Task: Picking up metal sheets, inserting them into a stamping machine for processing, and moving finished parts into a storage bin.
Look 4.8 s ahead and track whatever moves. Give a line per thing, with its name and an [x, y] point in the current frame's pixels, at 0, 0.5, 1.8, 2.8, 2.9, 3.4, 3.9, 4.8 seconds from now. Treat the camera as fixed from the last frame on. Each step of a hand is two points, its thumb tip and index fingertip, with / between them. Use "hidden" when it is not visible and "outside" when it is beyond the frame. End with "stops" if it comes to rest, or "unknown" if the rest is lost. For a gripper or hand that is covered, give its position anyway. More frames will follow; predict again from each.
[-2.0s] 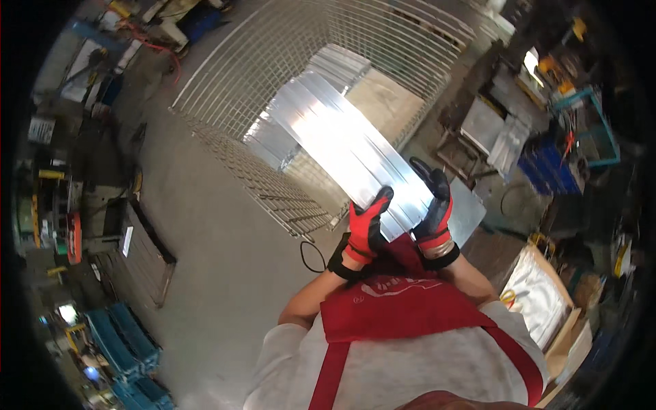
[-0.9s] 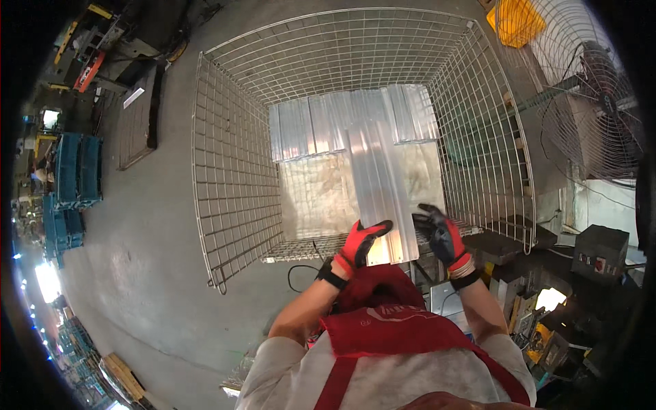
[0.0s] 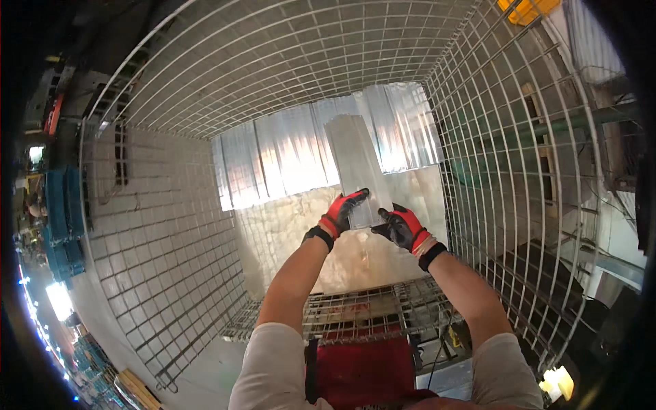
stack of shiny metal strips: [358, 171] [344, 145] [343, 141] [337, 138] [337, 138] [337, 138] [337, 138] hidden
left hand: [360, 192]/[367, 189] [345, 160]/[351, 158] [358, 183]/[361, 189] [362, 231]/[356, 235] [362, 244]/[357, 248] [346, 319]/[346, 314] [276, 380]/[282, 366] outside
right hand: [384, 211]/[382, 208] [365, 171]/[365, 170] [373, 182]/[373, 182] [374, 216]/[368, 215] [369, 228]/[364, 224] [351, 289]/[341, 280] [299, 379]/[292, 363] [237, 400]/[237, 390]

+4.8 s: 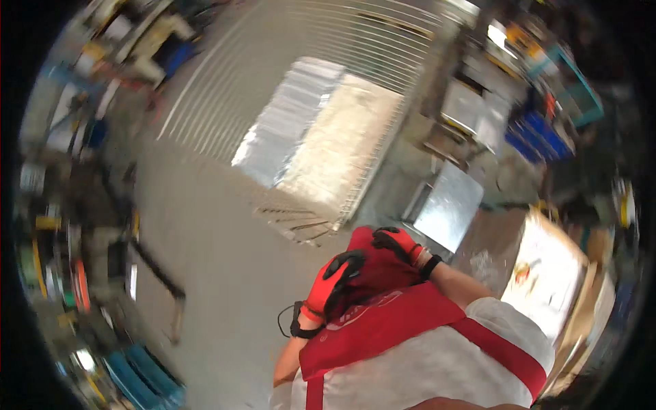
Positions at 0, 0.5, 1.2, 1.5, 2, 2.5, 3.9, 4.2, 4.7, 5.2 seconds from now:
flat shiny metal strip: hidden hidden hidden hidden hidden hidden [490, 120] [476, 120] [505, 102] [499, 85]
left hand: [347, 263]/[357, 254] [373, 264]/[372, 259] [441, 260]/[430, 254] [452, 234]/[444, 229] [439, 187]/[434, 184] [452, 145]/[444, 140] [473, 152]/[471, 133] [466, 142]/[462, 128] [490, 126]/[491, 116] [495, 99]/[498, 105]
right hand: [381, 235]/[374, 235] [422, 299]/[435, 292] [477, 285]/[477, 282] [479, 270]/[479, 267] [483, 225]/[487, 229] [497, 178]/[501, 179] [493, 143]/[493, 139] [500, 141]/[497, 137] [508, 114]/[503, 107] [501, 87]/[495, 83]

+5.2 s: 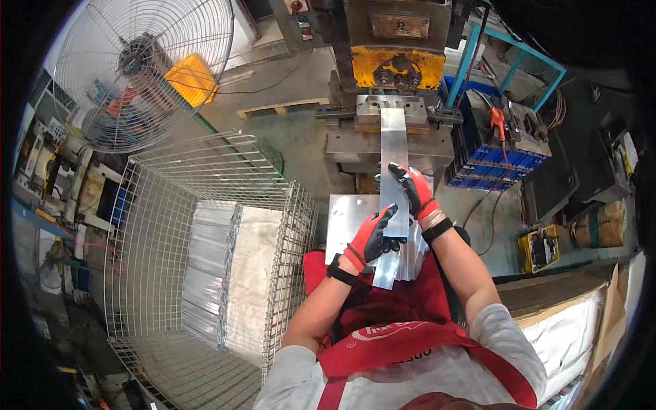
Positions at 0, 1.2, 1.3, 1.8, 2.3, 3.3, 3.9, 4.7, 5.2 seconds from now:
flat shiny metal strip: [394, 172] [395, 164] [395, 165] [395, 164] [395, 163] [394, 167] [394, 205] [395, 166] [396, 167]
left hand: [389, 210]/[401, 213] [394, 199]/[402, 207] [395, 199]/[403, 208] [396, 198]/[403, 207] [396, 194]/[403, 205] [394, 233]/[393, 209] [337, 213]/[322, 193] [392, 198]/[405, 205] [395, 196]/[406, 205]
right hand: [399, 172]/[390, 168] [396, 161]/[391, 161] [398, 162]/[392, 160] [398, 169]/[392, 169] [398, 164]/[398, 175] [393, 169]/[394, 170] [403, 216]/[408, 207] [399, 144]/[393, 145] [398, 158]/[392, 156]

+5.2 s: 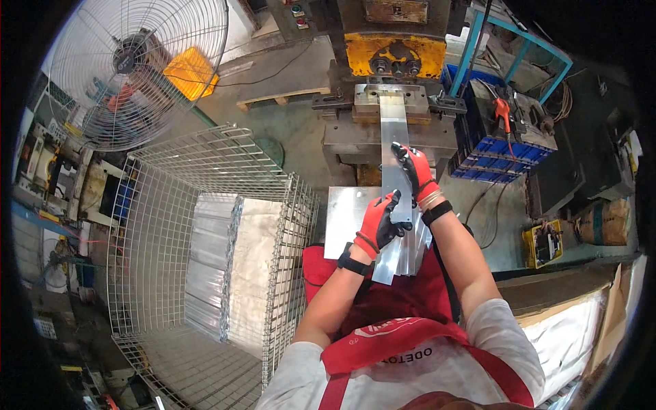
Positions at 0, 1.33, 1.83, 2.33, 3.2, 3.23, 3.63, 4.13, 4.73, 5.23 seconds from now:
flat shiny metal strip: [396, 159] [396, 159] [353, 221] [341, 216] stops
flat shiny metal strip: [390, 254] [390, 254] [390, 254] [390, 254] [397, 234] [398, 232] [396, 171] [392, 163] [395, 155] [393, 157]
left hand: [394, 190]/[406, 199] [393, 199]/[403, 208] [365, 258]/[362, 255] [337, 252]/[321, 251] [388, 265]/[383, 256] [389, 263]/[385, 254] [391, 213]/[387, 219] [388, 199]/[397, 210] [390, 193]/[394, 205] [389, 192]/[394, 201]
right hand: [399, 149]/[393, 147] [401, 150]/[395, 150] [405, 222]/[394, 216] [442, 227]/[431, 221] [427, 222]/[419, 213] [423, 221]/[417, 211] [405, 160]/[402, 160] [402, 157]/[399, 163] [398, 152]/[398, 158] [400, 151]/[396, 157]

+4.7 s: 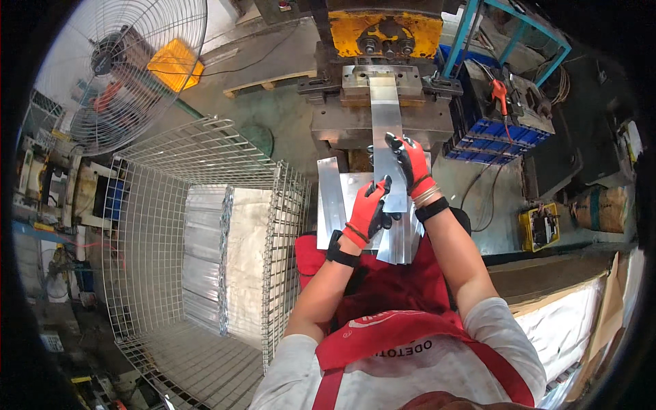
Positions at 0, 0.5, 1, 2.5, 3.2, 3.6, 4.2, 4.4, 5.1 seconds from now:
flat shiny metal strip: [387, 143] [386, 145] [387, 145] [392, 166] [387, 147] stops
left hand: [383, 181]/[388, 192] [383, 179]/[388, 188] [383, 179]/[386, 190] [370, 222]/[376, 204] [381, 183]/[386, 190] [385, 181]/[389, 191] [383, 182]/[388, 189] [385, 181]/[389, 190] [385, 183]/[393, 188]
right hand: [391, 136]/[390, 143] [392, 135]/[389, 141] [392, 139]/[387, 139] [401, 142]/[400, 148] [393, 124]/[386, 125] [393, 126]/[387, 127] [392, 126]/[387, 128] [393, 128]/[388, 129] [401, 126]/[392, 124]

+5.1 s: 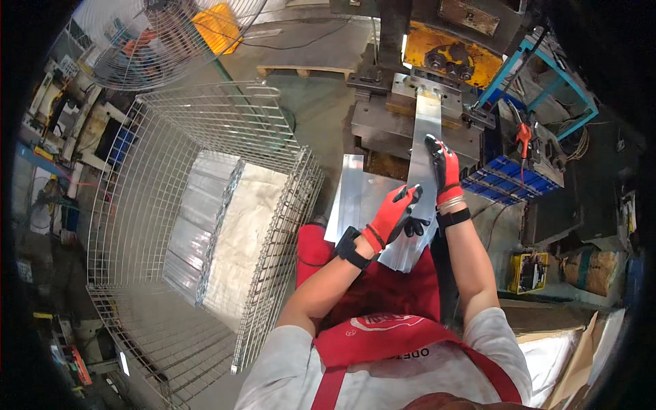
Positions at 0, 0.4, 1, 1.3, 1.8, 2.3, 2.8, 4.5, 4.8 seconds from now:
flat shiny metal strip: [423, 159] [417, 210] [357, 203] [355, 202] stops
orange air blow gun: [524, 137] [524, 137] [524, 137] [524, 137] [524, 137] [521, 139] [533, 143] [451, 141] [428, 185]
left hand: [411, 191]/[417, 197] [399, 276]/[412, 254] [368, 256]/[340, 244] [360, 247]/[336, 229] [411, 259]/[392, 231] [374, 240]/[364, 224] [378, 237]/[372, 221] [368, 267]/[374, 265] [366, 272]/[372, 270]
right hand: [434, 143]/[426, 139] [427, 207]/[410, 198] [435, 233]/[420, 227] [448, 243]/[430, 231] [448, 239]/[438, 227] [515, 156]/[524, 155] [525, 152]/[539, 149] [442, 162]/[452, 152] [430, 202]/[440, 193]

